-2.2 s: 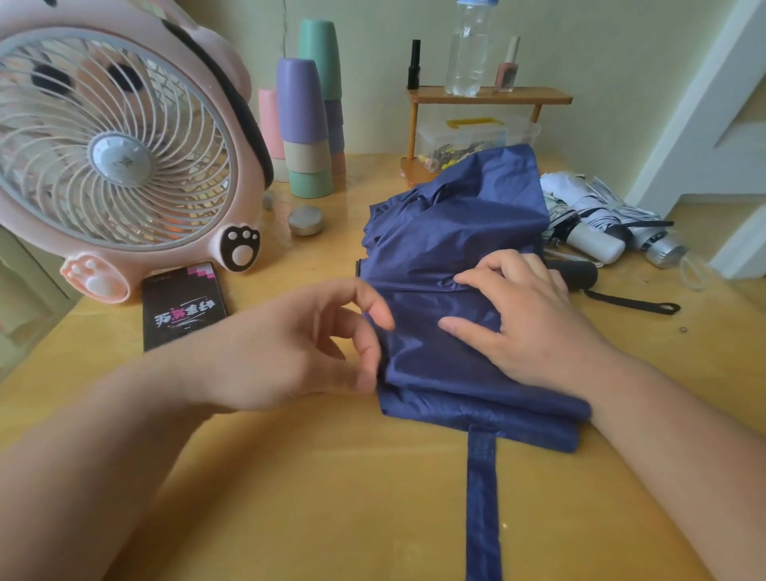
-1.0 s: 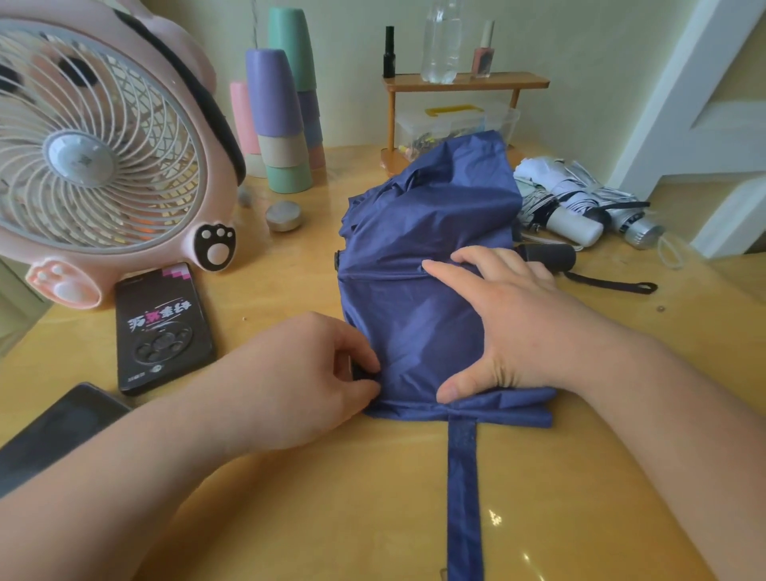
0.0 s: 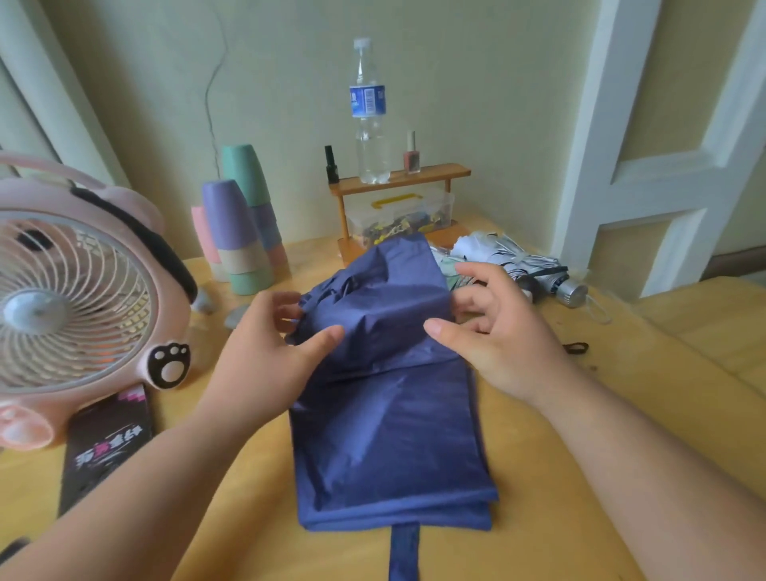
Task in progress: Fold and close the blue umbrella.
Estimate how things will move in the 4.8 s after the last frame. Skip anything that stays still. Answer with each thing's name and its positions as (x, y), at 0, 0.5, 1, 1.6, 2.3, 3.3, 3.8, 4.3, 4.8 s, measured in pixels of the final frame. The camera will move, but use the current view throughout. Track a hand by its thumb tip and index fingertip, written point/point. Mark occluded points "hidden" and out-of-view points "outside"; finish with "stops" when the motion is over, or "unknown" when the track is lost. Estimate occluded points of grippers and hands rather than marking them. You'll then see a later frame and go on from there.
blue folding umbrella: (383, 371) (391, 382) (379, 381) (376, 383) (364, 390) (366, 387) (365, 389) (362, 386) (349, 387)
left hand: (339, 327)/(301, 294) (351, 361)/(350, 348) (339, 407)/(295, 399) (345, 399)/(331, 412) (315, 419)/(285, 407) (315, 426)/(297, 434) (296, 430)/(313, 414) (332, 466)/(327, 442) (337, 473)/(307, 496)
right hand: (426, 327)/(448, 271) (440, 329)/(428, 279) (437, 426)/(422, 414) (423, 352)/(411, 333) (404, 398)/(410, 322) (465, 410)/(465, 383) (462, 478)/(437, 460) (428, 361)/(420, 345) (357, 360)/(358, 308)

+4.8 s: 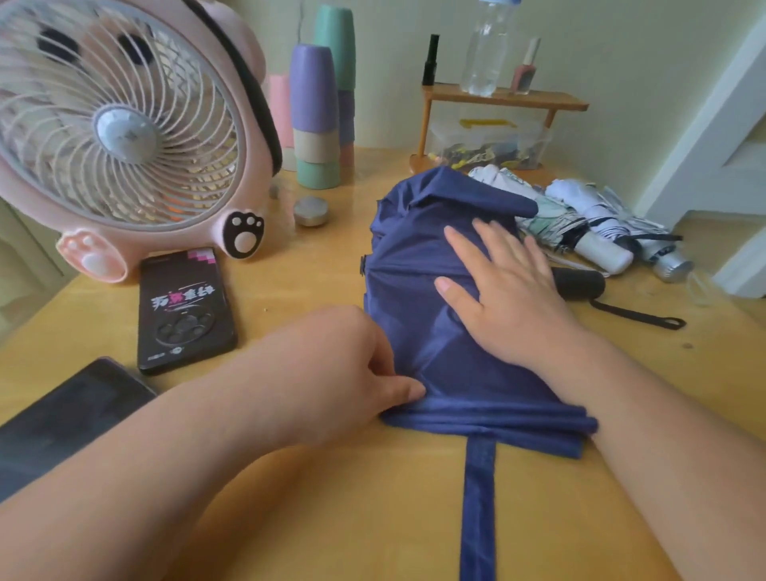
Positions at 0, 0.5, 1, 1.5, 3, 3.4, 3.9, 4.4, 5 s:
blue folding umbrella: (437, 300) (456, 303) (463, 305) (468, 294) (489, 302) (474, 307) (476, 313) (486, 309) (482, 305)
left hand: (423, 376)/(385, 390) (557, 544)/(567, 450) (573, 527)/(560, 457) (429, 182)/(418, 170) (383, 266)/(371, 204) (412, 288)/(412, 238) (431, 268)/(420, 267) (414, 311)/(422, 259) (425, 297)/(407, 281)
right hand: (441, 277)/(451, 223) (448, 281)/(467, 217) (463, 274)/(490, 210) (522, 237)/(560, 186) (565, 356)/(575, 267) (646, 313)/(611, 256) (607, 341)/(596, 271) (539, 398)/(519, 362) (589, 290)/(581, 255)

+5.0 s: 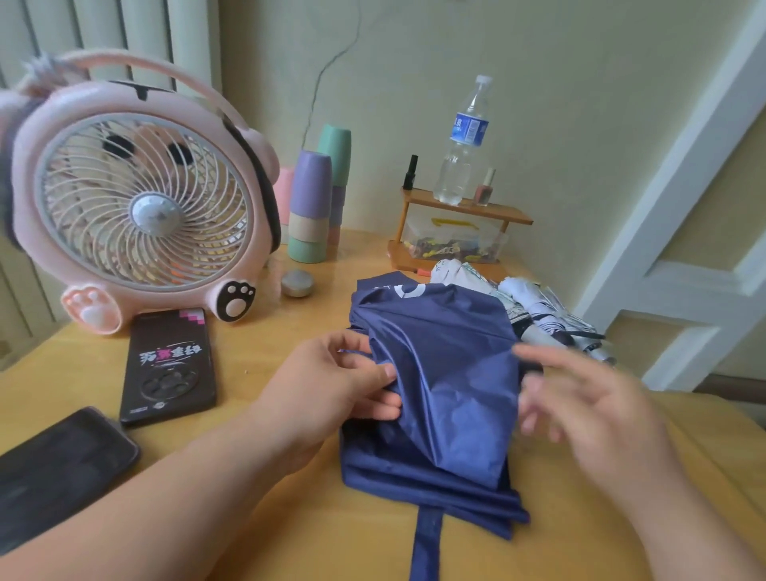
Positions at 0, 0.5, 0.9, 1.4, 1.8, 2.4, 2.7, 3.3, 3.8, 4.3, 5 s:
blue folding umbrella: (437, 383) (425, 389) (421, 394) (424, 394) (429, 386) (433, 383) (429, 374) (436, 360) (437, 355) (450, 344) (433, 336)
left hand: (391, 373)/(377, 357) (384, 405)/(363, 404) (381, 411)/(346, 385) (374, 410)/(356, 419) (479, 545)/(488, 473) (390, 290)/(393, 292) (395, 308)/(381, 286) (395, 294)/(392, 283) (378, 321)/(383, 308) (372, 338)/(401, 301) (366, 417)/(350, 374)
right hand: (519, 378)/(511, 350) (462, 322)/(452, 332) (462, 323)/(459, 344) (463, 323)/(462, 344) (464, 327)/(470, 320) (489, 313)/(505, 277) (491, 329)/(492, 327) (471, 320)/(484, 293) (481, 321)/(493, 297) (511, 331)/(502, 292) (477, 343)/(483, 315)

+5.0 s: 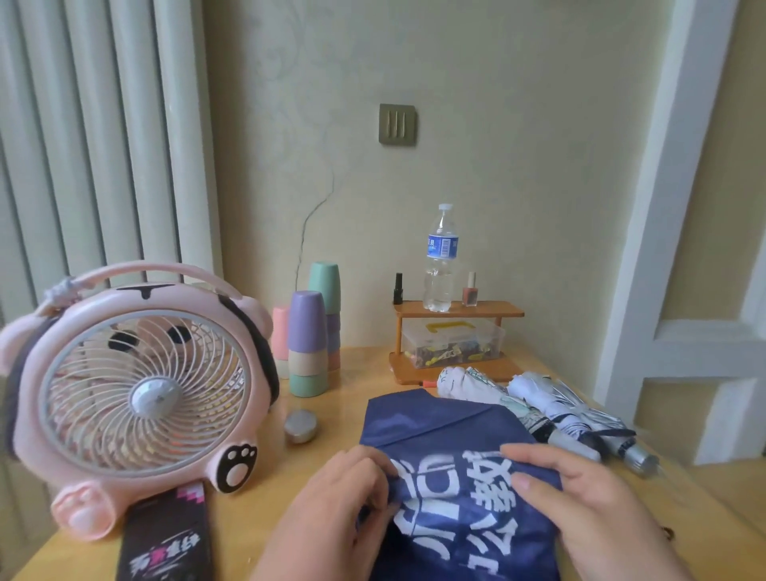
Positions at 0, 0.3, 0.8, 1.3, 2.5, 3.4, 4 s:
blue folding umbrella: (449, 485) (456, 482) (458, 510) (466, 549) (461, 566) (469, 561) (468, 559)
left hand: outside/(365, 548) (405, 515)/(383, 464) (402, 512)/(377, 452) (374, 511)/(382, 488) (386, 502)/(363, 444) (408, 566)/(406, 442) (413, 524)/(397, 547)
right hand: (497, 490)/(494, 456) (563, 568)/(513, 470) outside/(511, 562) (547, 566)/(525, 526) (555, 575)/(540, 503) (562, 542)/(547, 492) (570, 527)/(549, 479)

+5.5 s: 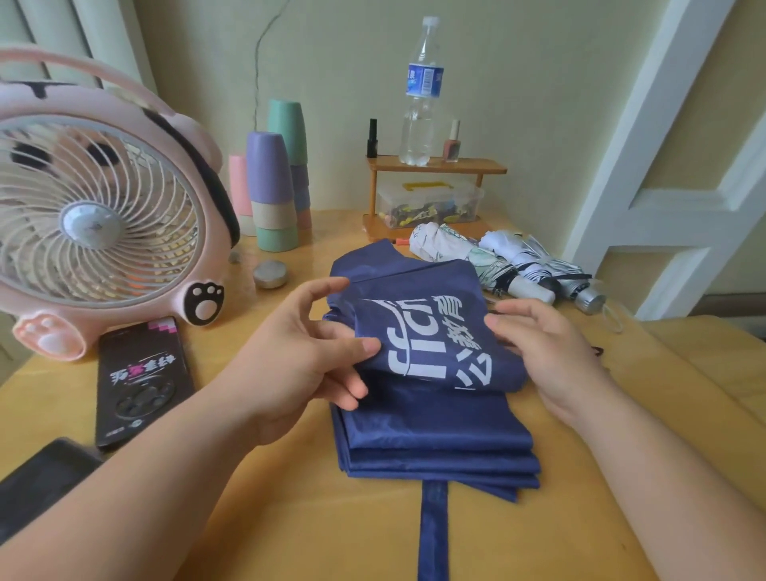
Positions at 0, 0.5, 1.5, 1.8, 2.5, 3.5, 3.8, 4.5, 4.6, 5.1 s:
blue folding umbrella: (425, 359) (422, 363) (419, 349) (430, 360) (441, 364) (425, 360) (415, 362) stops
left hand: (379, 349)/(357, 283) (371, 369)/(368, 345) (370, 407)/(374, 379) (381, 339)/(368, 354) (463, 368)/(472, 332) (409, 328)/(415, 314) (342, 380)/(320, 374) (355, 404)/(359, 368) (357, 406)/(355, 372) (368, 397)/(364, 376)
right hand: (486, 318)/(492, 307) (487, 341)/(491, 304) (493, 382)/(487, 364) (501, 403)/(480, 381) (508, 403)/(489, 395) (429, 308)/(418, 305) (435, 318)/(419, 304) (433, 320)/(417, 304) (436, 320)/(414, 304) (436, 339)/(416, 305)

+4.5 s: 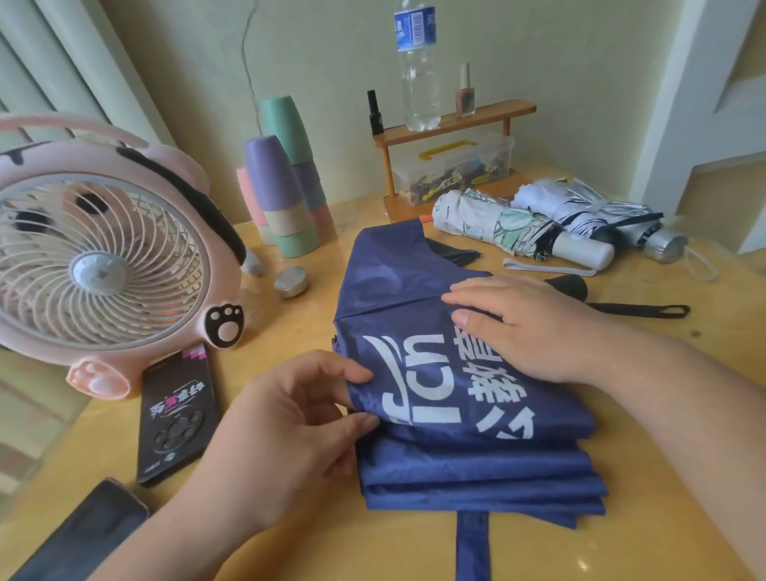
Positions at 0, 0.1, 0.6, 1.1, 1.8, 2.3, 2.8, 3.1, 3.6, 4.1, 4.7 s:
blue folding umbrella: (443, 359) (439, 361) (431, 360) (421, 363) (416, 360) (420, 368) (420, 366) (416, 367) (415, 369) (448, 356) (445, 352)
left hand: (371, 419)/(367, 380) (372, 422)/(362, 386) (375, 416)/(367, 392) (369, 422)/(361, 387) (371, 412)/(360, 402) (369, 422)/(369, 402) (379, 432)/(365, 409) (361, 427)/(367, 413) (349, 430)/(353, 399) (439, 298)/(434, 253) (510, 389)/(489, 307)
right hand: (455, 308)/(438, 290) (454, 310)/(435, 291) (455, 334)/(437, 292) (446, 332)/(437, 296) (444, 338)/(437, 295) (447, 333)/(441, 286) (557, 410)/(552, 326) (551, 469)/(545, 351) (574, 475)/(546, 357) (571, 455)/(550, 430) (591, 403)/(576, 388)

